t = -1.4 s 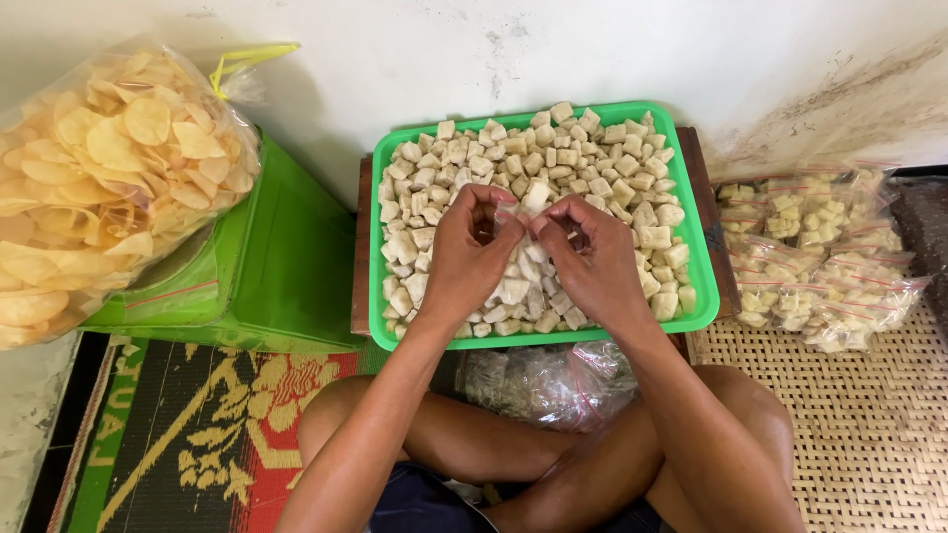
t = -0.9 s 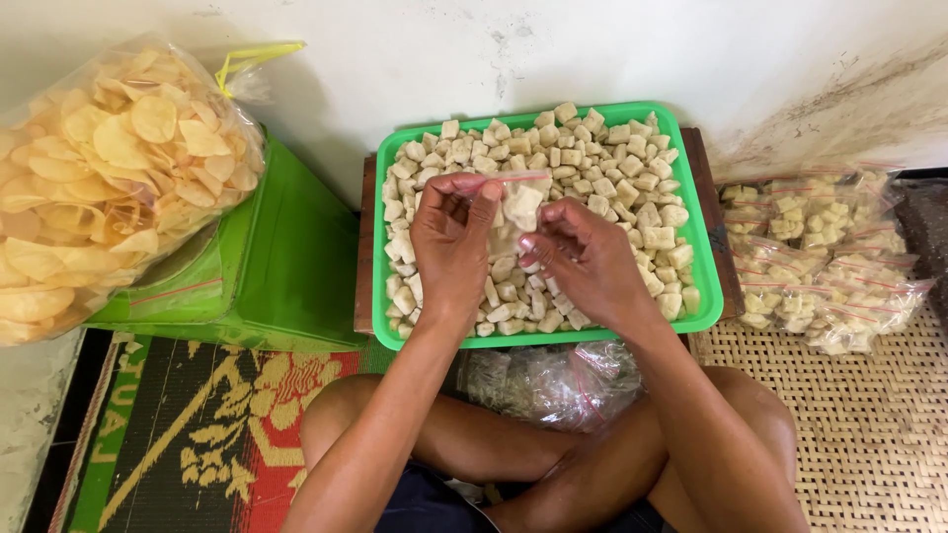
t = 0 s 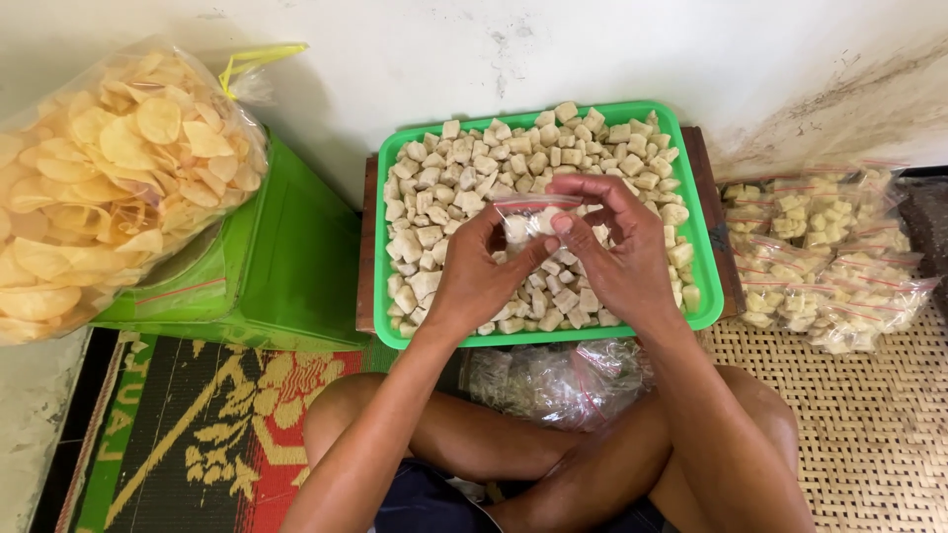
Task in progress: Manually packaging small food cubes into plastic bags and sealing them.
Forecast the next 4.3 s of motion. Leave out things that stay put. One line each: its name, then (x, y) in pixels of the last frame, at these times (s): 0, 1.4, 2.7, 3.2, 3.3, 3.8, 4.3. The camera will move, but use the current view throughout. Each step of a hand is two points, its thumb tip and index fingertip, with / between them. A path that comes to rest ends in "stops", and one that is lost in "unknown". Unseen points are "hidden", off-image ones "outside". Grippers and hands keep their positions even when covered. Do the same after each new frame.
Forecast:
small clear zip bag of food cubes: (530, 228) (529, 246) (915, 257) (815, 233) (805, 231) (810, 225) hidden
left hand: (556, 240)/(542, 207) (499, 222)/(498, 204) unknown
right hand: (553, 214)/(558, 180) (547, 210)/(542, 210) outside/(944, 229) (842, 212)/(822, 214) (830, 211)/(809, 212) (845, 221)/(818, 196) (747, 177)/(732, 163)

